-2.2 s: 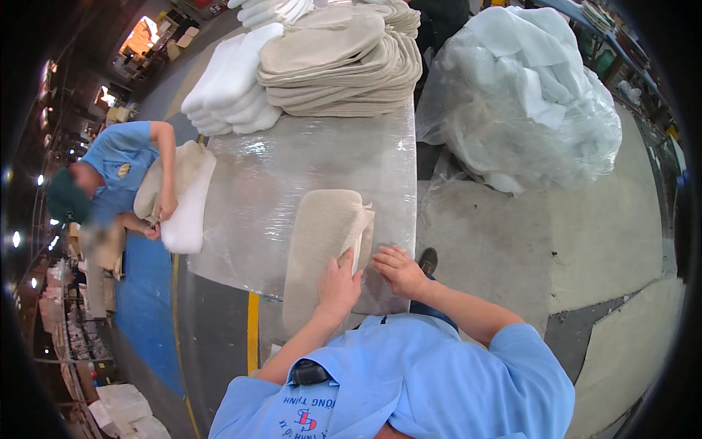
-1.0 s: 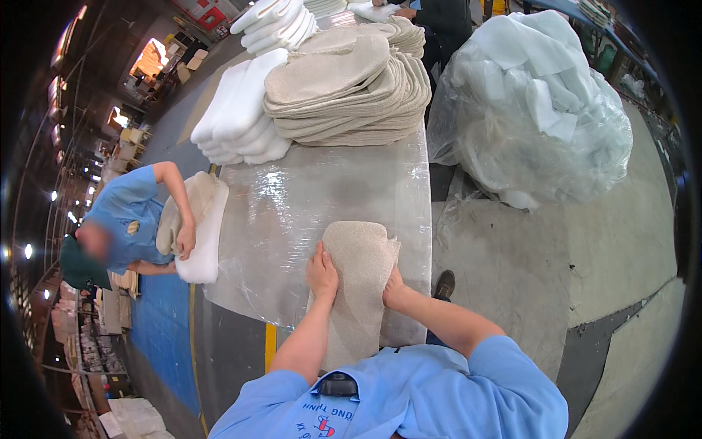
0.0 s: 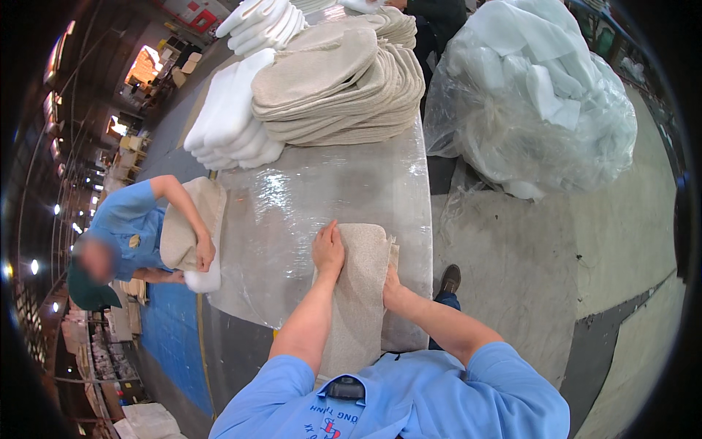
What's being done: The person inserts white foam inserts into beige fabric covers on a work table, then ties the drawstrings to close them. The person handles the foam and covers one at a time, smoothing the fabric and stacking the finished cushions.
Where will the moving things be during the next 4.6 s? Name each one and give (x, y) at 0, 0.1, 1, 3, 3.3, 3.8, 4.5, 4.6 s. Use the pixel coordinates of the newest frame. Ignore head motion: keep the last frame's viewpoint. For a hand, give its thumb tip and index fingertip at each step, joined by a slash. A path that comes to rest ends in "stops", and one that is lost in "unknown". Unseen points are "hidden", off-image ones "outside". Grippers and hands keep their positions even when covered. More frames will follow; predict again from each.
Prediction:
left hand: (335, 227)/(334, 219) (336, 226)/(336, 218) (336, 228)/(336, 220) (353, 247)/(347, 227) (380, 264)/(367, 238) (385, 277)/(376, 256) (335, 334)/(311, 322) (335, 324)/(310, 313)
right hand: (362, 282)/(355, 267) (362, 281)/(355, 266) (385, 296)/(384, 276) (422, 268)/(423, 266) (439, 266)/(439, 264) (392, 245)/(386, 236) (398, 247)/(387, 235) (399, 248)/(388, 235)

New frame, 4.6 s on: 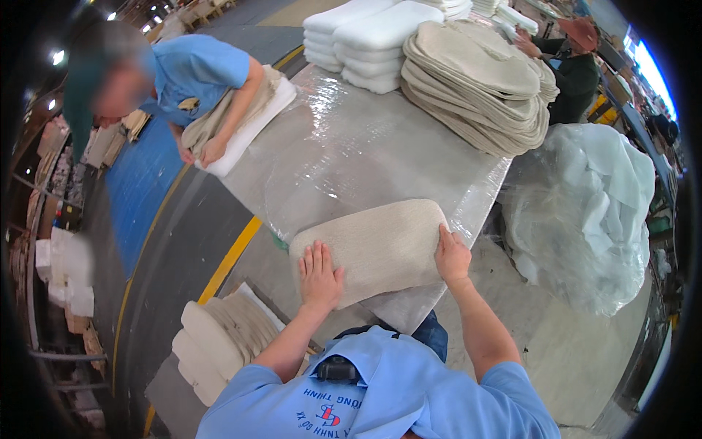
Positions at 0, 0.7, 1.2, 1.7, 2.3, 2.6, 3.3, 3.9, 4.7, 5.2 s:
beige covered cushion: (371, 250) (369, 250) (368, 259) (343, 275) (358, 257) (364, 260) (376, 250) (375, 249) (369, 250) (371, 254)
left hand: (344, 266)/(326, 242) (326, 281)/(314, 255) (324, 286)/(309, 268) (328, 313)/(336, 306) (275, 238)/(277, 232) (281, 259)/(284, 258) (347, 280)/(343, 251) (339, 278)/(335, 252) (439, 261)/(439, 230) (315, 275)/(294, 264)
right hand: (440, 239)/(440, 223) (429, 244)/(441, 223) (430, 255)/(429, 225) (351, 329)/(323, 300) (387, 261)/(384, 238) (388, 261)/(385, 238) (372, 272)/(383, 245) (441, 237)/(458, 222) (438, 230)/(444, 210) (422, 218)/(427, 194)

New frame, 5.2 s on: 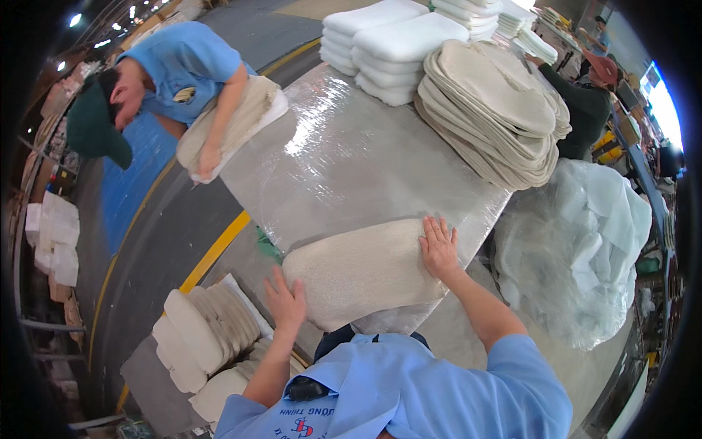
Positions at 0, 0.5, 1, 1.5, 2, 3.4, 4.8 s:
beige covered cushion: (364, 271) (369, 270) (368, 273) (373, 295) (366, 316) (272, 438) (238, 417)
left hand: (306, 284)/(286, 270) (291, 264)/(286, 264) (258, 267)/(279, 270) (271, 294)/(296, 293) (305, 313)/(310, 303) outside (291, 407)/(293, 399)
right hand: (418, 240)/(426, 217) (332, 306)/(326, 278) (468, 238)/(445, 245) (465, 272)/(444, 273) (450, 283)/(445, 276) (249, 379)/(261, 370) (368, 386)/(376, 381)

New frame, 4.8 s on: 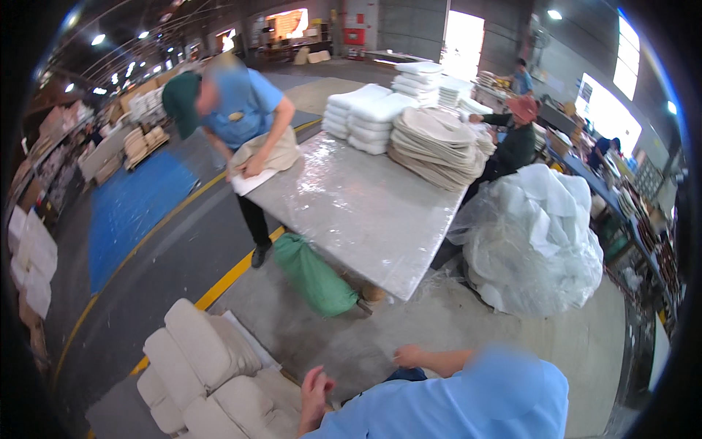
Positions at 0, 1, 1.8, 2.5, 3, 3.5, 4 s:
left hand: (315, 380)/(316, 373) (416, 260)/(416, 262) (404, 170)/(401, 169) (463, 164)/(455, 154) (452, 173)/(450, 168) (454, 167)/(451, 165) (458, 164)/(453, 159)
right hand: (381, 368)/(387, 366) (448, 290)/(441, 289) (455, 143)/(449, 143) (420, 91)/(415, 93) (401, 74)/(394, 79) (410, 70)/(399, 76) (417, 71)/(405, 77)

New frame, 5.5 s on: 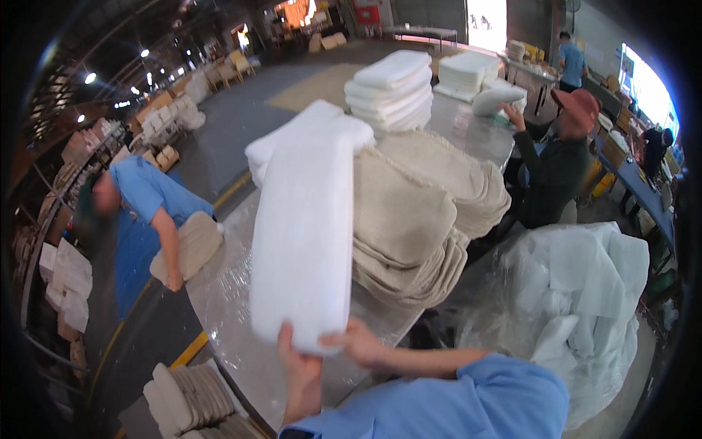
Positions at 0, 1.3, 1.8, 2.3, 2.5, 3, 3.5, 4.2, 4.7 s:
white foam insert: (304, 241) (307, 371) (311, 372) (297, 386) (299, 390) (296, 391) (307, 391) (312, 396) (306, 400)
beige fabric cover: (400, 209) (400, 209) (400, 209) (400, 209) (400, 209) (400, 209) (400, 209) (380, 206) (322, 246)
left hand: (284, 324)/(293, 308) (238, 398)/(244, 403) (247, 394)/(263, 395) (235, 401)/(247, 398) (229, 395)/(242, 390) (284, 414)/(268, 393) (292, 414)/(274, 385) (294, 418)/(282, 396) (302, 418)/(290, 395)
right hand: (322, 337)/(315, 326) (387, 338)/(383, 332) (348, 307)/(351, 316) (386, 322)/(368, 332) (388, 326)/(373, 337) (357, 335)/(353, 337) (364, 310)/(364, 299) (409, 264)/(411, 259) (332, 227)/(334, 224)

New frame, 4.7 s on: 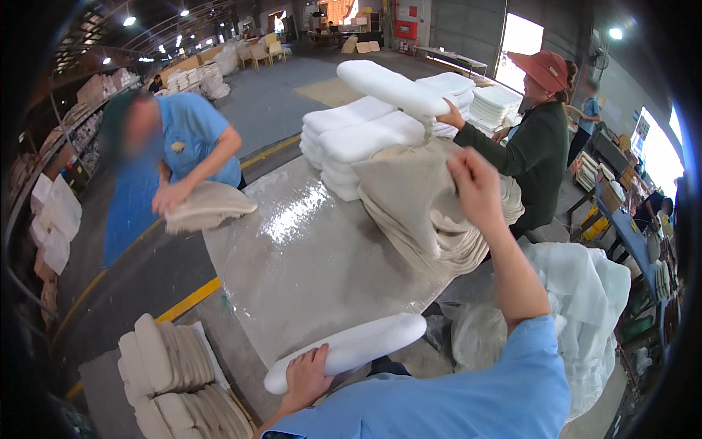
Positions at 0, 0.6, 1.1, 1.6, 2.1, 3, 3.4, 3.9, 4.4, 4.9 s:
white foam insert: (349, 349) (348, 359) (348, 359) (348, 359) (359, 342) (324, 335) (354, 302) stops
beige fabric cover: (415, 189) (320, 269) (298, 275) (300, 282) (338, 298) (335, 263) stops
white foam insert: (393, 88) (393, 88) (393, 88) (393, 88) (393, 88) (393, 88) (393, 88) (410, 104) (393, 89) (375, 111)
left hand: (333, 374)/(325, 346) (310, 350)/(302, 329) (243, 295)/(249, 288) (277, 335)/(273, 311) (306, 375)/(305, 353) (286, 325)/(271, 306) (335, 251)/(328, 240) (361, 297)/(348, 295) (367, 276)/(357, 271) (369, 202)/(360, 198)
right hand: (450, 164)/(448, 165) (362, 181)/(354, 172) (328, 216)/(323, 207) (354, 247)/(348, 239) (383, 267)/(379, 261) (429, 209)/(422, 206) (436, 121)/(435, 127) (413, 109)/(409, 115) (386, 124)/(379, 129) (445, 163)/(441, 166)

